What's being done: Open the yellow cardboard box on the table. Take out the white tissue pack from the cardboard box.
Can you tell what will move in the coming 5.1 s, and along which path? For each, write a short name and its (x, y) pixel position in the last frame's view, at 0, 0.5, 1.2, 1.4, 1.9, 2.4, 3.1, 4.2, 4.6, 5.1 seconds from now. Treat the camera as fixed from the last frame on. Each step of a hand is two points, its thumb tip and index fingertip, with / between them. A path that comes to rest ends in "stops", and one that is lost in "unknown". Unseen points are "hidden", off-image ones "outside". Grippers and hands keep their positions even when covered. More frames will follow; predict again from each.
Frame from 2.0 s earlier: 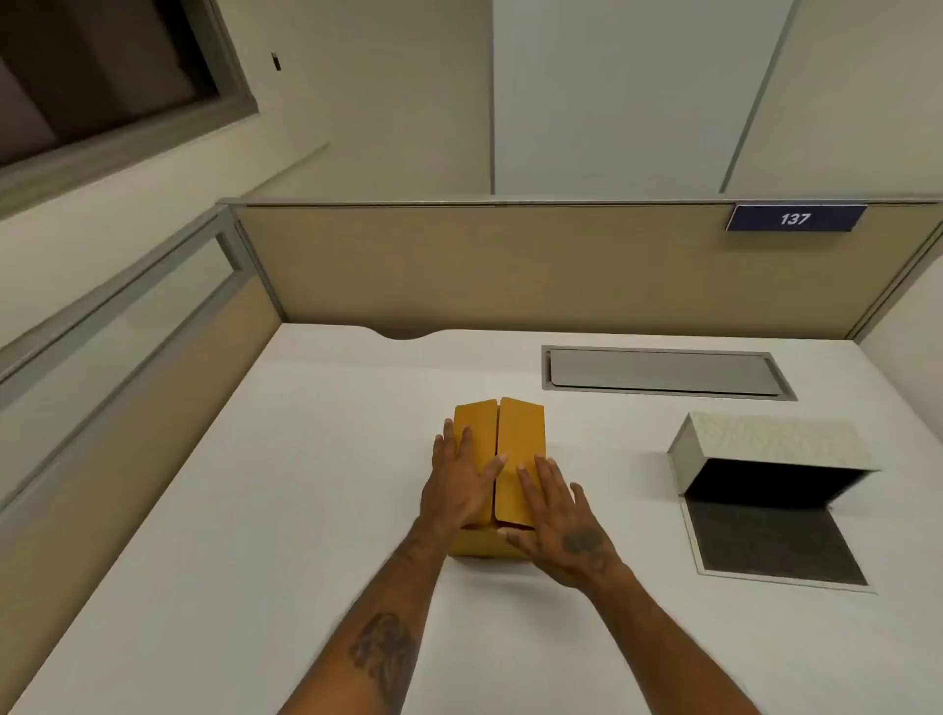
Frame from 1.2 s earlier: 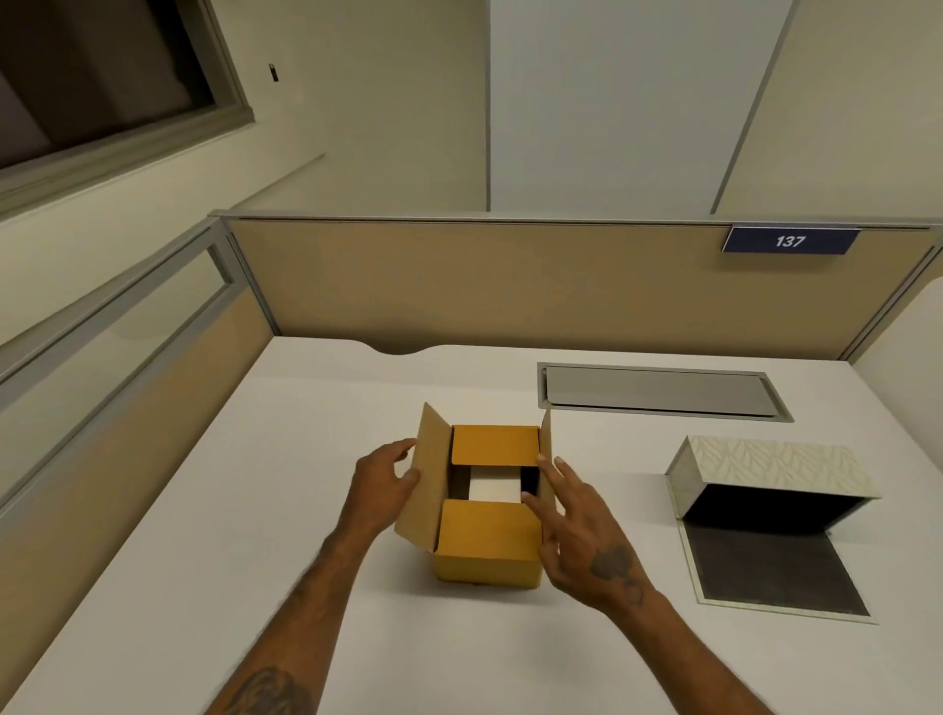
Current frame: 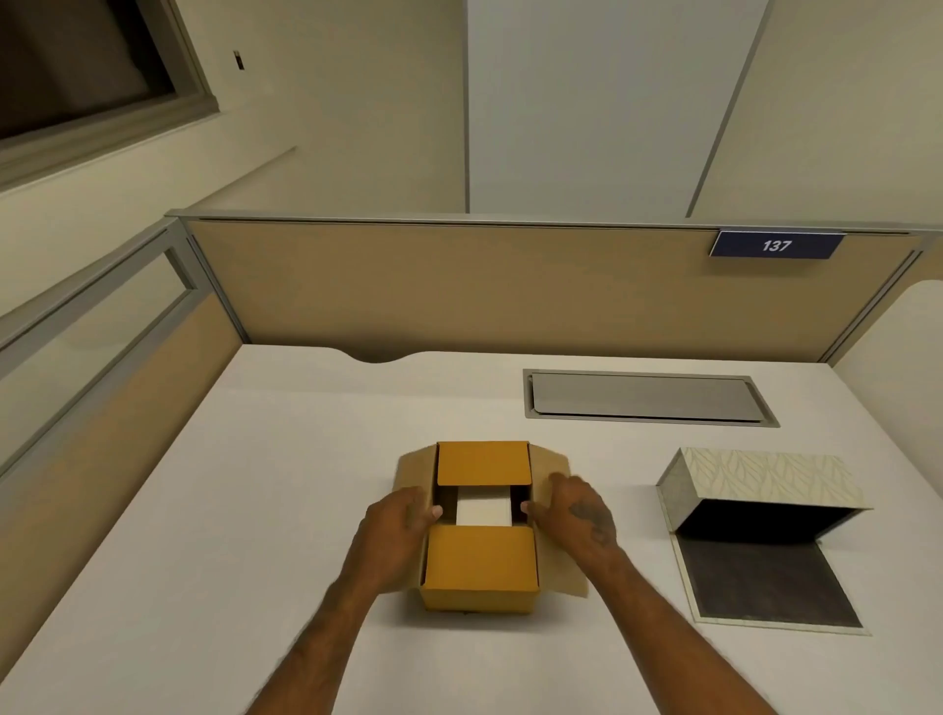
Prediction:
yellow cardboard box: (482, 525) (484, 525) (486, 536) (483, 539) (483, 545) (485, 539) (485, 541) (489, 537) (488, 536) (474, 525)
white tissue pack: (483, 509) (483, 509) (483, 509) (483, 509) (483, 509) (478, 523) (473, 522) (473, 507) (490, 468) (615, 469)
left hand: (437, 504)/(419, 490) (458, 588)/(457, 511) (459, 638)/(457, 573) (454, 621)/(448, 597) (474, 622)/(455, 579) (444, 520)/(411, 467) (445, 522)/(416, 474) (439, 512)/(417, 473) (446, 502)/(403, 466) (513, 484)/(529, 469)
right hand: (526, 501)/(551, 488) (516, 481)/(514, 437) (510, 453)/(508, 431) (519, 457)/(506, 441) (519, 457)/(505, 432) (477, 508)/(515, 486) (471, 517)/(489, 524) (472, 494)/(479, 498) (495, 441)/(498, 445) (586, 420)/(584, 431)

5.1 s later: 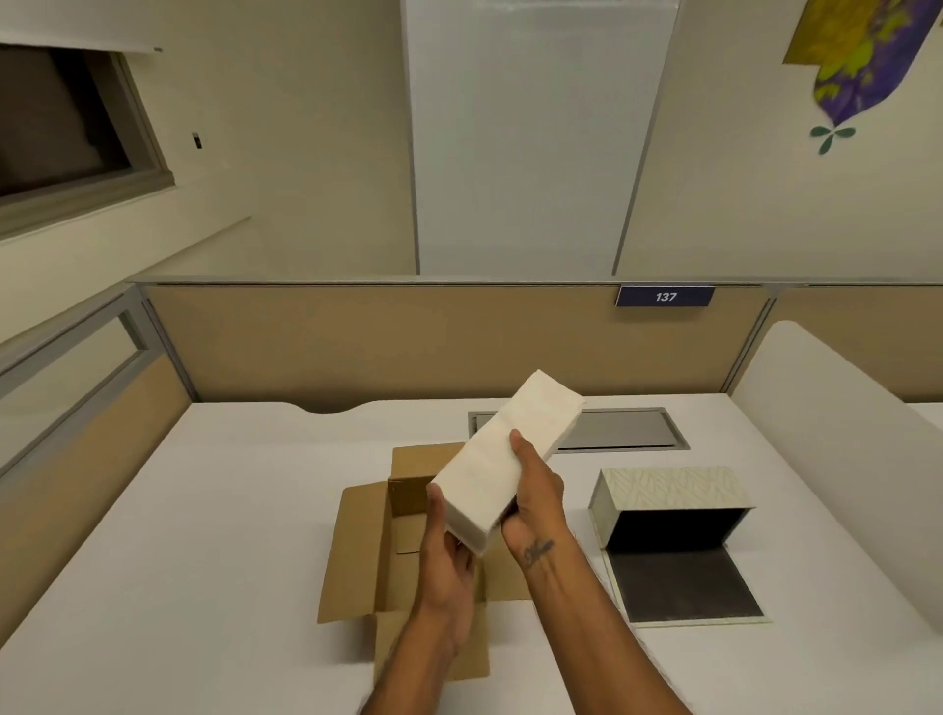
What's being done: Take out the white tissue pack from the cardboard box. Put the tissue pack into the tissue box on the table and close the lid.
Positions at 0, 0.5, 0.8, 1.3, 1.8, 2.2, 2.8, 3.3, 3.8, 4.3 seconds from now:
white tissue pack: (505, 458) (673, 498) (718, 519) (725, 523) (721, 560) (699, 553) stops
patterned cream tissue box: (675, 538) (675, 538) (675, 538) (675, 538) (675, 538) (675, 538) (675, 538) (675, 538) (675, 538) (680, 520)
left hand: (442, 493)/(461, 487) (622, 516)/(596, 512) (648, 510)/(622, 515) (648, 509)/(636, 520) (656, 551)/(655, 562) (641, 546)/(627, 554) (637, 547)/(618, 546) (639, 550)/(617, 548) (638, 552)/(616, 549) (618, 477)/(586, 470)
right hand: (506, 440)/(508, 452) (686, 461)/(699, 474) (773, 494)/(767, 498) (797, 521)/(780, 517) (775, 563)/(759, 565) (751, 548)/(734, 552) (745, 548)/(733, 549) (749, 554)/(735, 551) (751, 549)/(738, 547) (749, 473)/(746, 463)

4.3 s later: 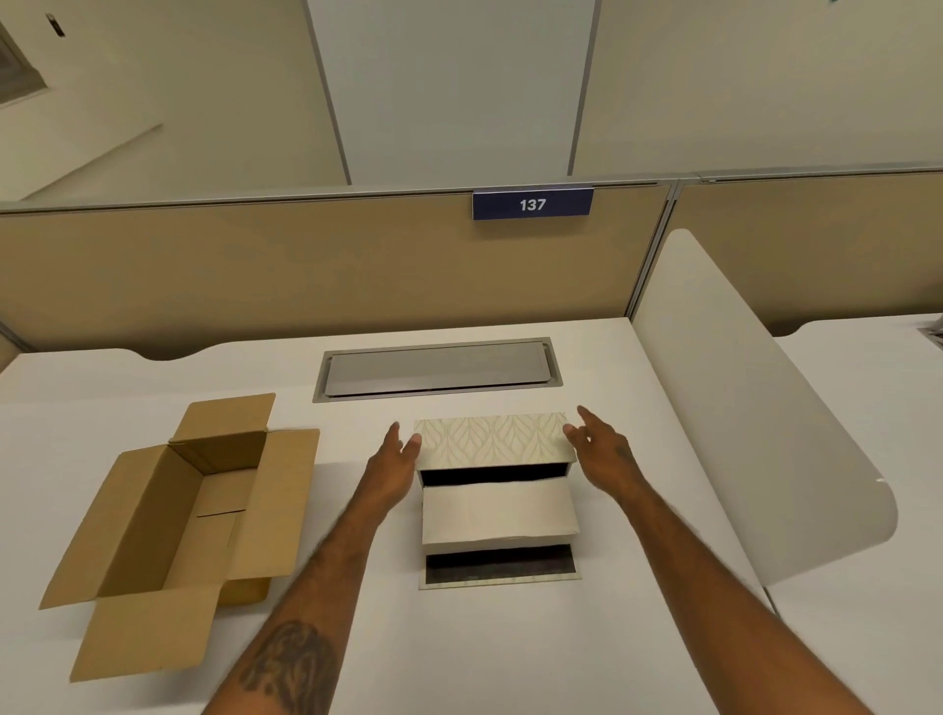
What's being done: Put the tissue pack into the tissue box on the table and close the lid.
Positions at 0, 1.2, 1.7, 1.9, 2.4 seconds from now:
patterned cream tissue box: (495, 475) (498, 512) (498, 527) stops
left hand: (415, 433)/(396, 423) (437, 549)/(431, 476) (435, 584)/(437, 515) (430, 586)/(436, 518) (434, 600)/(427, 519)
right hand: (569, 424)/(580, 409) (580, 533)/(572, 476) (581, 567)/(573, 518) (579, 583)/(580, 522) (593, 592)/(578, 524)

